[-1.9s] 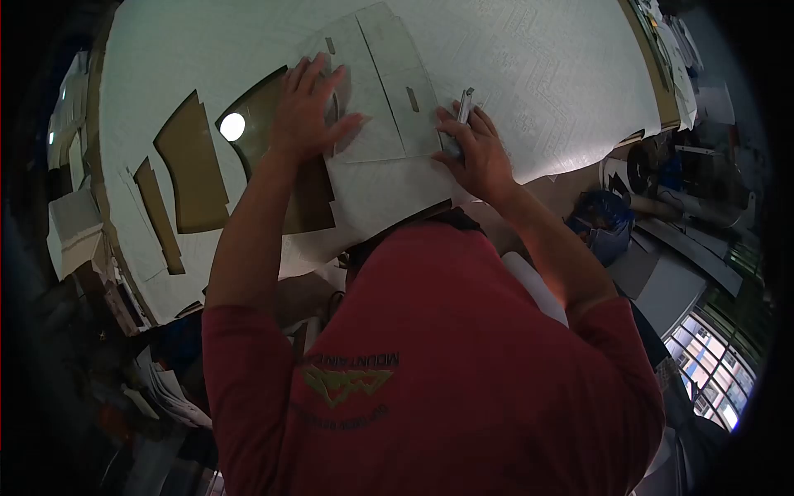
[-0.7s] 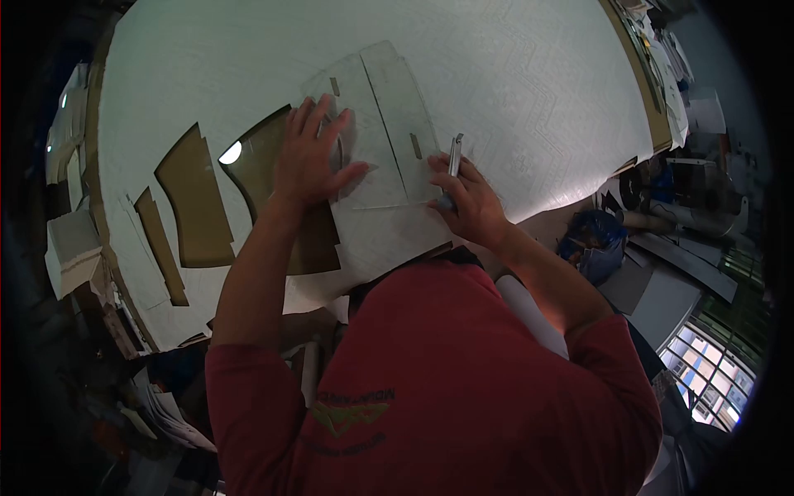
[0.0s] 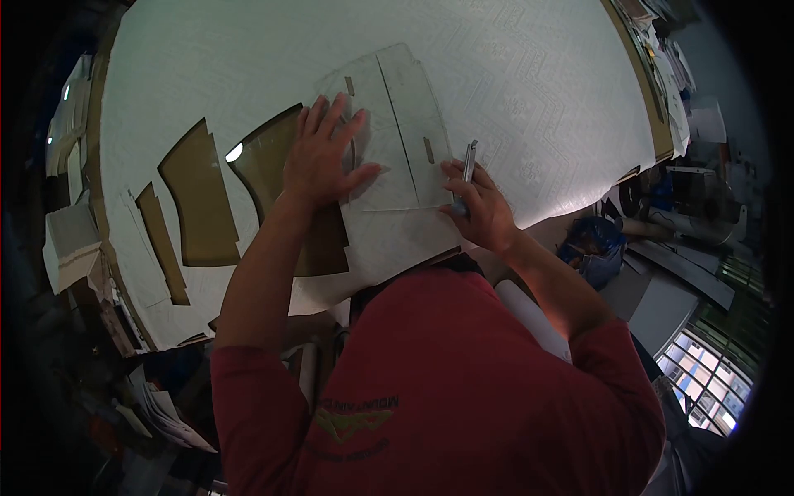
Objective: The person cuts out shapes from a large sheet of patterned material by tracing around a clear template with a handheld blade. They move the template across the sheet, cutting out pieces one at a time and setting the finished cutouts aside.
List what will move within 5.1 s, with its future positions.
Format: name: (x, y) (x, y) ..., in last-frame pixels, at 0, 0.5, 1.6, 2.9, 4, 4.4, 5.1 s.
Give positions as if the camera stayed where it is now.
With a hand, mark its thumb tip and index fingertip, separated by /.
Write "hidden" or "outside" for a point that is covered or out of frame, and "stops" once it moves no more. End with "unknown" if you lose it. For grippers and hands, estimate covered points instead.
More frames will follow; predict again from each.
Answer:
clear plastic template: (391, 134) (390, 135) (390, 137) (392, 139) (396, 149) stops
metal utility knife: (468, 170) (467, 171) (466, 170) (466, 173) (485, 205) (479, 208) (443, 235)
right hand: (445, 209)/(450, 184) (445, 208)/(450, 184) (444, 208)/(451, 185) (443, 208)/(451, 187) (479, 213)/(478, 202) (474, 216)/(474, 208) (433, 239)/(437, 229)

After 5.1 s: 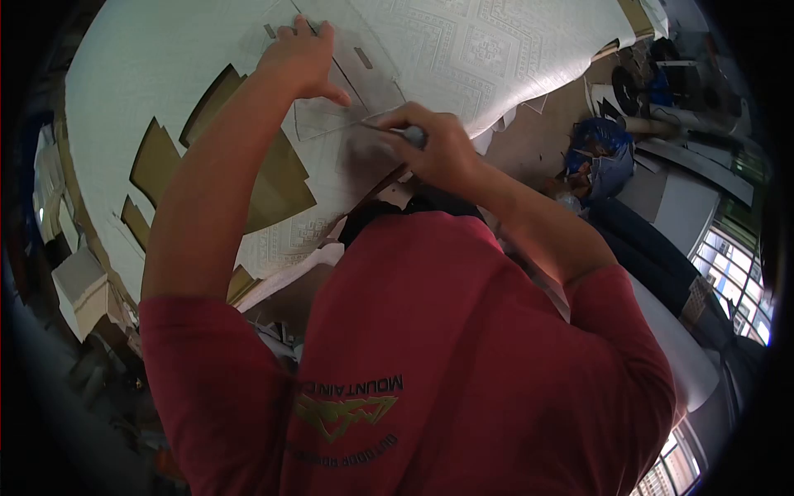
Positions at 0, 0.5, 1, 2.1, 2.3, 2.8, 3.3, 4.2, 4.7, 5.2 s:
clear plastic template: (330, 64) (334, 65) (332, 60) (330, 61) (328, 63) (327, 65) (326, 57) (323, 54) stops
metal utility knife: (395, 130) (429, 105) (422, 105) (429, 61) (434, 61) (425, 69) (405, 44) outside outside outside
right hand: (384, 138)/(386, 126) (418, 103)/(428, 100) (409, 101)/(418, 94) (425, 70)/(421, 63) (429, 68)/(426, 61) (413, 65)/(423, 62) (389, 45)/(401, 38) outside outside outside

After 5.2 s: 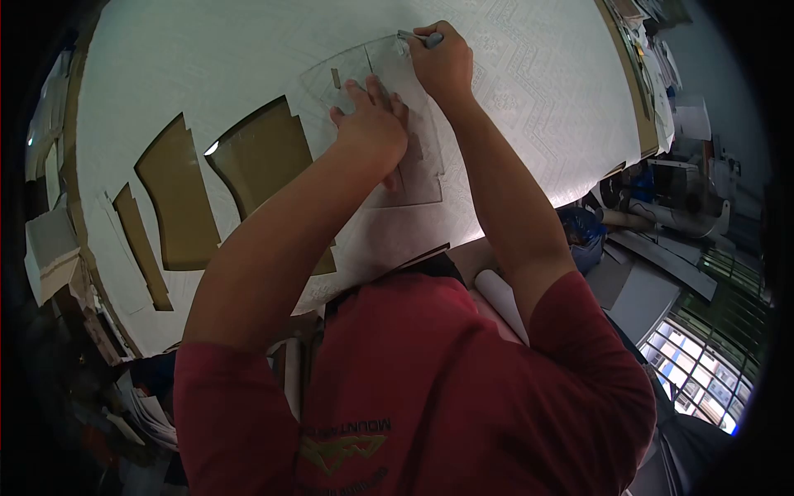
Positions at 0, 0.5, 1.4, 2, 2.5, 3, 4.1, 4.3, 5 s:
clear plastic template: (382, 122) (381, 121) (381, 130) (381, 141) (385, 138) (385, 136) (387, 124) (391, 127) (384, 133)
metal utility knife: (421, 38) (422, 22) (320, 37) (396, 236) (351, 234) (336, 229) (346, 151) (320, 92) (413, 283)
left hand: (384, 184)/(393, 95) (381, 182)/(388, 97) (379, 179)/(390, 95) (384, 191)/(390, 106) (358, 168)/(394, 92) (360, 173)/(395, 101) (354, 106)/(344, 78) (351, 99)/(345, 75) (356, 110)/(354, 81)
right hand: (408, 39)/(418, 37) (414, 31)/(413, 23) (336, 30)/(336, 19) (394, 238)/(400, 224) (343, 237)/(352, 226) (329, 227)/(338, 224) (344, 153)/(352, 145) (316, 103)/(318, 87) (402, 290)/(403, 284)

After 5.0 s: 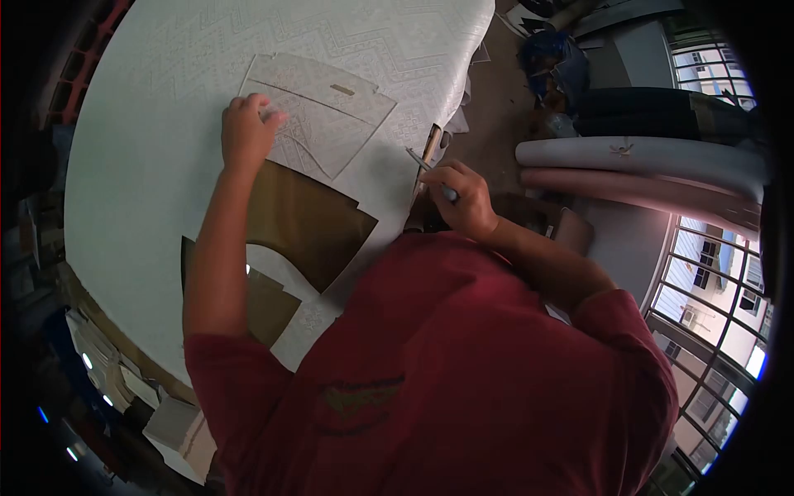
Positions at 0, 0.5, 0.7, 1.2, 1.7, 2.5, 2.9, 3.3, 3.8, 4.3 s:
clear plastic template: (315, 112) (334, 90) (386, 52) (392, 30) (392, 27) (391, 29) (390, 29) (394, 26) (387, 37) (385, 42)
metal utility knife: (431, 172) (461, 90) (465, 40) (416, 4) outside outside outside outside (434, 1) (432, 4)
white patterned cutout piece: (313, 114) (313, 114) (313, 114) (315, 134) (309, 145) (261, 232) stops
left hand: (281, 116)/(261, 104) (345, 102)/(308, 83) (399, 64)/(364, 43) (337, 135)/(302, 152) (311, 129)/(290, 160) (359, 87)/(319, 80) (388, 51)/(351, 35) (389, 52)/(349, 30) (393, 57)/(349, 35) (391, 61)/(346, 38)
right hand: (431, 187)/(423, 180) (459, 108)/(456, 93) (467, 68)/(459, 52) (427, 34)/(417, 14) (428, 14)/outside (430, 11)/outside outside (446, 21)/(438, 1) (444, 27)/(434, 8) (444, 31)/(433, 11)

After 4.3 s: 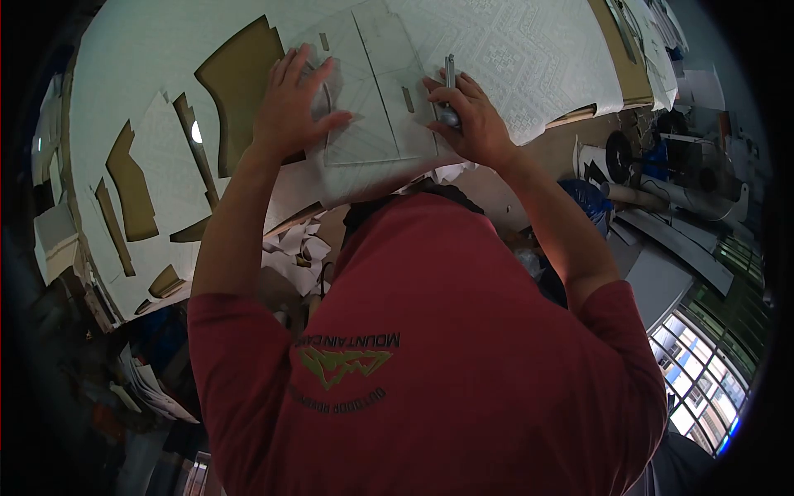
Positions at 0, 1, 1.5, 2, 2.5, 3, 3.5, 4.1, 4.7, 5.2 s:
metal utility knife: (449, 89) (452, 88) (456, 108) (449, 118) (502, 66) (607, 12) outside outside (506, 59) (469, 94)
large white patterned sheet: (335, 52) (335, 52) (335, 52) (335, 52) (335, 52) (361, 38) (372, 44) (352, 50) (377, 40) (345, 24)
left hand: (347, 115)/(330, 60) (347, 115)/(329, 60) (347, 113)/(331, 61) (347, 115)/(333, 62) (325, 87)/(311, 43) (225, 42)/(230, 21) (225, 42)/(228, 24) (277, 40)/(267, 20) (355, 171)/(331, 130) (347, 94)/(335, 52)
right hand: (433, 125)/(436, 99) (434, 124)/(437, 97) (435, 142)/(439, 117) (430, 160)/(437, 132) (479, 89)/(489, 72) (576, 3)/(591, 4) outside outside (476, 76)/(489, 60) (442, 138)/(454, 110)

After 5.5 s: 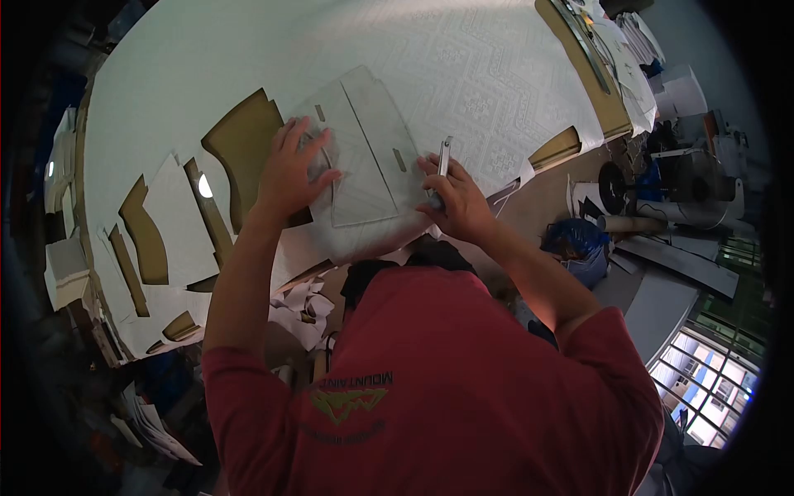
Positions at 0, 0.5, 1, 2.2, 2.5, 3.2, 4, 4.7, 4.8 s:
left hand: (336, 172)/(328, 132) (339, 176)/(328, 132) (341, 178)/(329, 130) (341, 175)/(327, 130) (342, 176)/(327, 131) (342, 175)/(328, 131) (343, 178)/(328, 132) (348, 160)/(335, 134) (359, 163)/(346, 138)

